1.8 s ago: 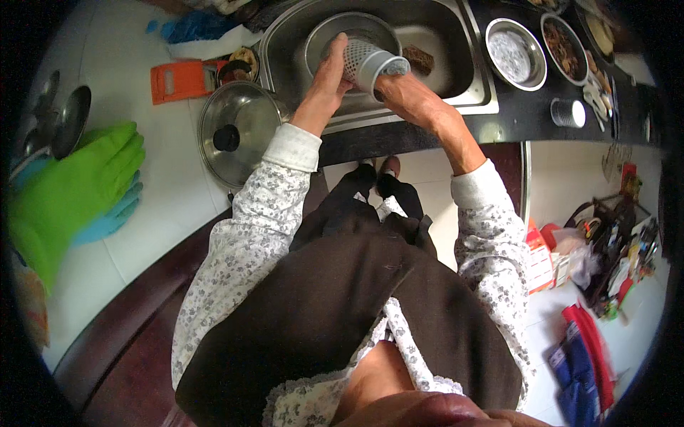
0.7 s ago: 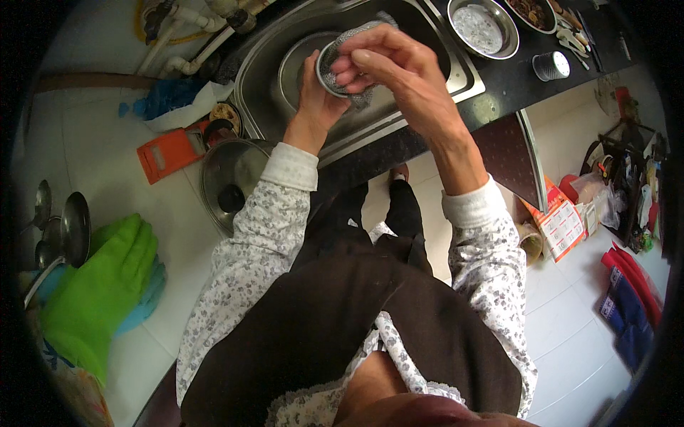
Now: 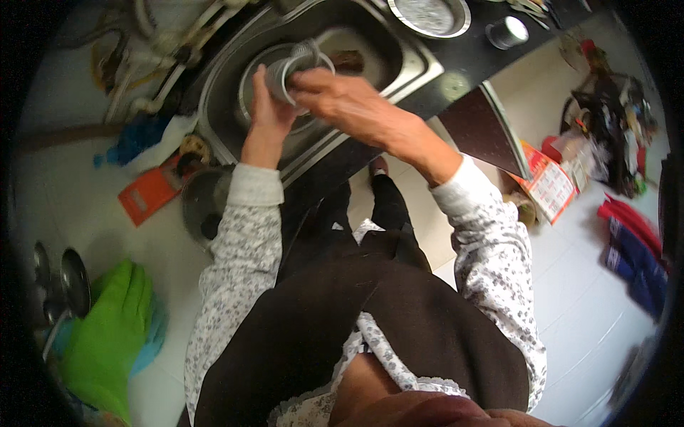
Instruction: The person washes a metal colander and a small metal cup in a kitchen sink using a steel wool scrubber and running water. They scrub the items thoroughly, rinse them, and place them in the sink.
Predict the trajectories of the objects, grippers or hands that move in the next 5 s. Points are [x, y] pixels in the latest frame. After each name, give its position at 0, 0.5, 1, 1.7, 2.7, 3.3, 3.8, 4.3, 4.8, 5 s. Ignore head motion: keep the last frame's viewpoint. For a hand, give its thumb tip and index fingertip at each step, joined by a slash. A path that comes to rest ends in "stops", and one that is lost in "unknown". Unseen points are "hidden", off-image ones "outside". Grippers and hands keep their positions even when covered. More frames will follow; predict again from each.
perforated metal cup: [291, 79] [299, 82] [306, 78] [294, 83] [306, 80] [262, 76] [252, 81] stops
steel mesh scrubbing cloth: [303, 58] hidden hidden hidden hidden [343, 73] [353, 71] [348, 79] stops
left hand: [261, 64]/[300, 61] [262, 62]/[296, 49] [265, 55]/[289, 44] [259, 56]/[286, 42] [265, 55]/[295, 41] [223, 73]/[247, 59] [213, 75]/[254, 51] [211, 81]/[247, 57] stops
right hand: [321, 104]/[304, 96] [305, 99]/[287, 79] [317, 100]/[291, 77] [306, 108]/[274, 79] [315, 100]/[287, 73] [363, 70]/[349, 60] [368, 65]/[358, 57] [358, 76]/[349, 64] stops

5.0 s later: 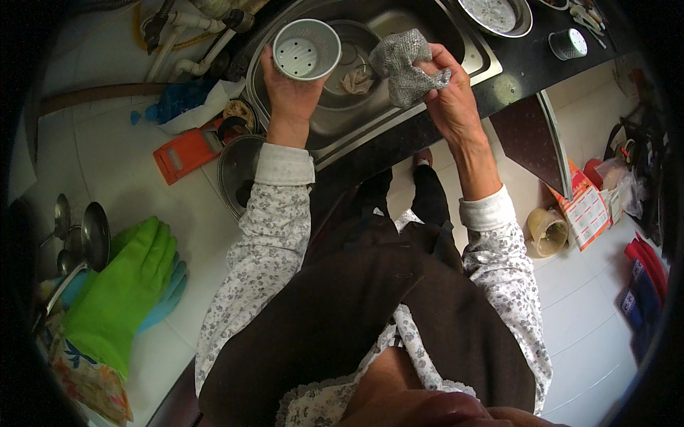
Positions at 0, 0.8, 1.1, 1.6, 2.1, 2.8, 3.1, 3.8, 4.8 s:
perforated metal cup: [306, 50] [351, 69] [352, 69] [354, 61] [357, 66] [366, 68] [365, 67] [368, 71] [366, 77]
steel mesh scrubbing cloth: [407, 66] [365, 106] [365, 106] [368, 103] [367, 110] [374, 112] [374, 111] [377, 116] hidden
left hand: [265, 48]/[298, 30] [312, 42]/[347, 45] [311, 41]/[345, 42] [308, 32]/[349, 32] [313, 35]/[352, 37] [328, 33]/[361, 38] [322, 28]/[368, 40] [328, 33]/[367, 39] [335, 41]/[372, 52]
right hand: [422, 62]/[410, 49] [374, 94]/[354, 85] [376, 92]/[361, 85] [378, 91]/[349, 70] [376, 94]/[358, 85] [383, 103]/[360, 88] [378, 101]/[356, 88] [382, 103]/[359, 87] [390, 109]/[378, 107]

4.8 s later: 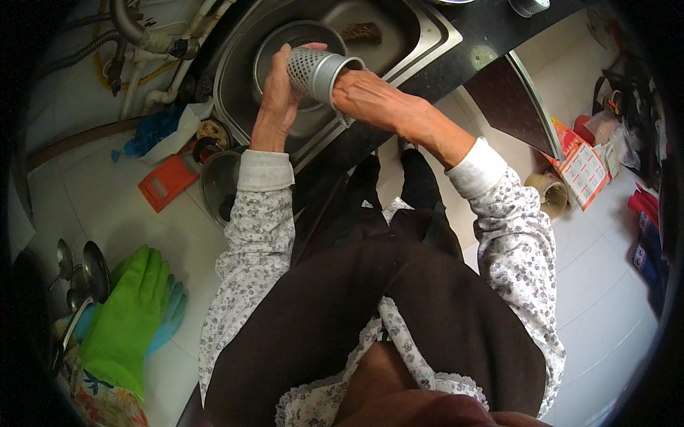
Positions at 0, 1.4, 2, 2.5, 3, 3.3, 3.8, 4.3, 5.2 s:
perforated metal cup: [322, 74] [303, 62] [296, 64] [286, 69] [294, 66] [304, 65] [334, 37] [335, 25] [354, 15]
steel mesh scrubbing cloth: hidden [338, 88] [372, 40] [357, 47] [336, 66] [341, 63] [368, 41] [373, 24] [401, 22]
left hand: [284, 46]/[324, 47] [262, 47]/[298, 40] [251, 65]/[281, 48] [247, 76]/[276, 51] [249, 82]/[278, 63] [253, 79]/[284, 56] [303, 74]/[286, 66] [267, 28]/[247, 27] outside
right hand: [351, 100]/[339, 101] [341, 79]/[314, 61] [381, 29]/[363, 19] [358, 35]/[346, 22] [315, 64]/[315, 33] [322, 58]/[321, 48] [354, 30]/[352, 20] [358, 13]/[354, 8] [382, 6]/[375, 0]

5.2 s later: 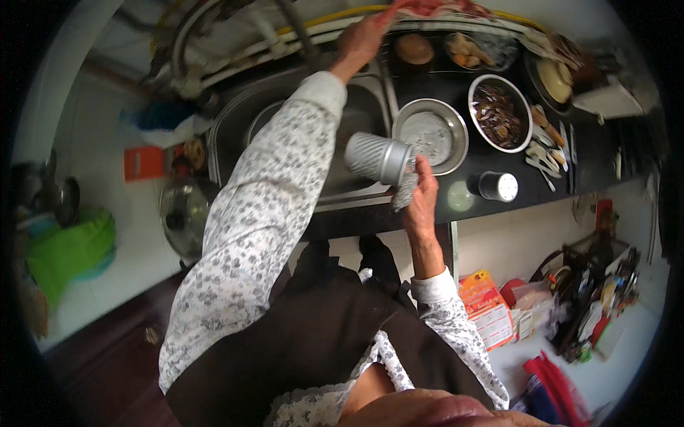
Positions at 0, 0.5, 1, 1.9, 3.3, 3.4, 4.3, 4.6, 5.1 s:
perforated metal cup: [378, 158] [372, 142] [348, 132] [355, 134] [355, 135] [358, 136] [349, 140] [354, 141] [357, 142]
steel mesh scrubbing cloth: [406, 187] [407, 169] [389, 149] [395, 151] [396, 153] [398, 155] [389, 159] [393, 162] [395, 161]
left hand: [393, 20]/[381, 21] [293, 134]/[276, 115] [195, 329]/[200, 317] [176, 323]/[179, 313] [174, 324]/[180, 316] [176, 322]/[184, 317] [174, 322]/[175, 312] [171, 320]/[183, 318] [173, 321]/[178, 315]
right hand: [403, 167]/[401, 155] [392, 158]/[394, 140] [372, 147]/[377, 121] [380, 144]/[383, 126] [379, 147]/[382, 128] [383, 148]/[385, 130] [374, 153]/[378, 132] [379, 151]/[381, 132] [383, 153]/[386, 132]

